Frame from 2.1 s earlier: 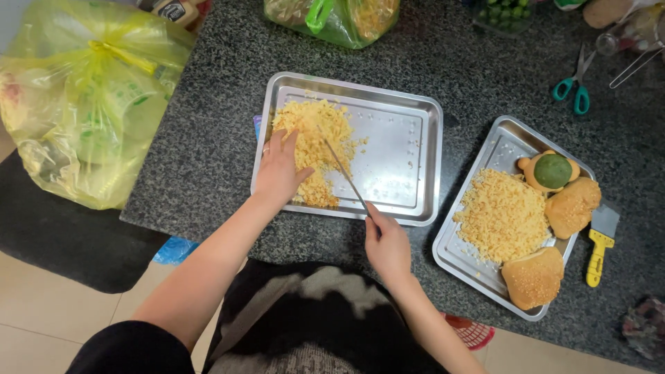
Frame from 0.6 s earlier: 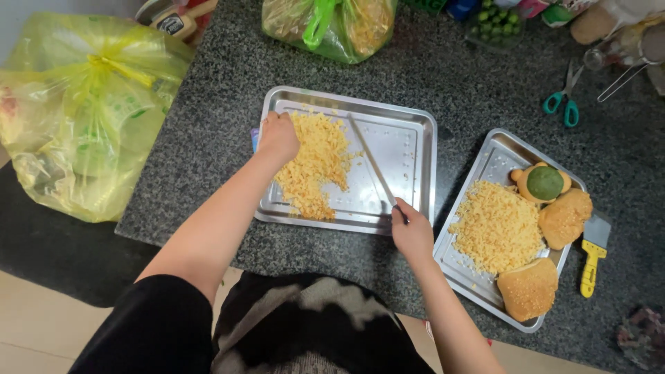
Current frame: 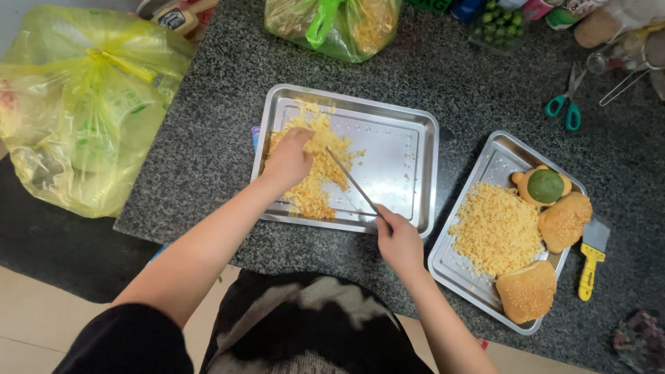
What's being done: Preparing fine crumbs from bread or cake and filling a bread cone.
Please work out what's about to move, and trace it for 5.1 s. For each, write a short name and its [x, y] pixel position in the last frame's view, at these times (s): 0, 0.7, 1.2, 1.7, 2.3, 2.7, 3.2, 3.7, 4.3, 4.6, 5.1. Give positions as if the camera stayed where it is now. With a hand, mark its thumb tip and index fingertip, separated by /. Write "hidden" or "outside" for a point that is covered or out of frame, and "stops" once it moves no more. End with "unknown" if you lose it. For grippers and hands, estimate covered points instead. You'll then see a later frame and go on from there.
long kitchen knife: [359, 188] [340, 186] [342, 193] [339, 184] [350, 184] [400, 212] [378, 219] [350, 205] [349, 191] [355, 185] [347, 163]
left hand: [304, 155]/[312, 133] [300, 165]/[298, 152] [301, 167]/[298, 154] [304, 173]/[298, 155] [296, 182]/[289, 158] [287, 206]/[270, 166] [293, 214]/[272, 171] [286, 202]/[268, 164] [294, 166]/[291, 145] [298, 156]/[301, 134] [298, 164]/[285, 132]
right hand: [377, 221]/[378, 207] [367, 229]/[365, 213] [365, 229]/[363, 215] [365, 227]/[364, 212] [381, 228]/[376, 212] [447, 233]/[439, 222] [422, 229]/[414, 221] [380, 212]/[371, 206] [381, 209]/[372, 199] [382, 210]/[378, 200] [368, 213]/[365, 194]

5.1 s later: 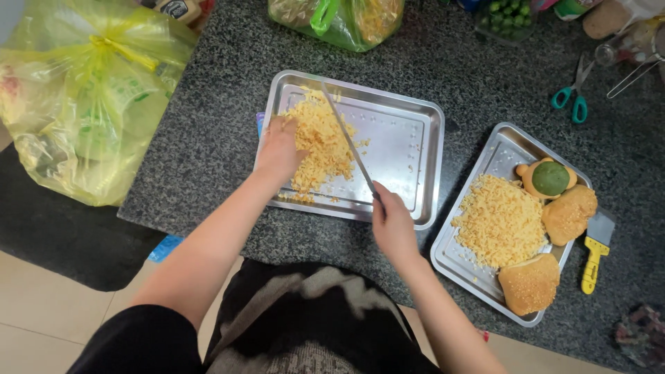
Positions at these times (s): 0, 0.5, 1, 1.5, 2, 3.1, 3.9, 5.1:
long kitchen knife: [355, 153] [340, 148] [335, 169] [346, 167] [357, 154] [355, 181] [333, 172] [319, 168]
pile of yellow bread crumbs: [317, 142] [315, 135] [316, 132] [315, 134] [313, 132] [309, 130] [308, 128] [311, 124]
left hand: [305, 154]/[292, 121] [311, 156]/[305, 128] [310, 154]/[306, 132] [303, 152]/[298, 129] [293, 149]/[289, 130] [288, 153]/[284, 131] [291, 152]/[291, 135] [296, 159]/[292, 129]
right hand: [376, 203]/[373, 184] [364, 196]/[362, 178] [356, 206]/[352, 187] [365, 207]/[362, 190] [375, 203]/[375, 185] [369, 219]/[369, 209] [347, 203]/[347, 190] [329, 217]/[333, 204]

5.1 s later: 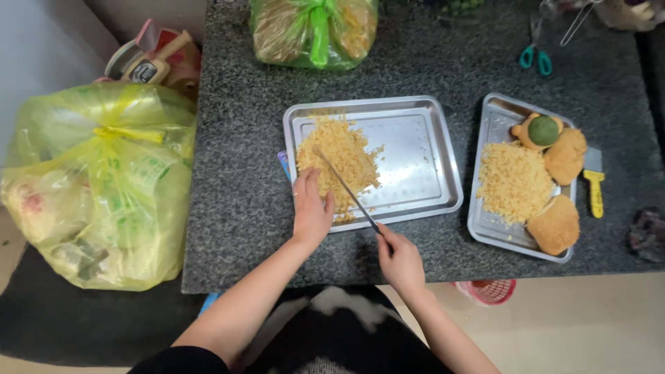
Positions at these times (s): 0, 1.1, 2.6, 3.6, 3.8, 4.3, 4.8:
long kitchen knife: [353, 197] [380, 164] [360, 172] [348, 185] [353, 188] [367, 176] [398, 177]
pile of yellow bread crumbs: [337, 162] [333, 176] [336, 167] [335, 164] [336, 163] [336, 166] [340, 168]
left hand: [330, 196]/[320, 170] [310, 143]/[318, 135] [325, 190]/[315, 170] [319, 184]/[314, 175] [320, 185]/[313, 174] [330, 198]/[306, 171] [335, 203]/[320, 181]
right hand: [378, 239]/[376, 226] [404, 174]/[392, 167] [397, 212]/[381, 188] [391, 220]/[373, 200] [395, 221]/[376, 201] [405, 213]/[391, 192] [423, 218]/[421, 199]

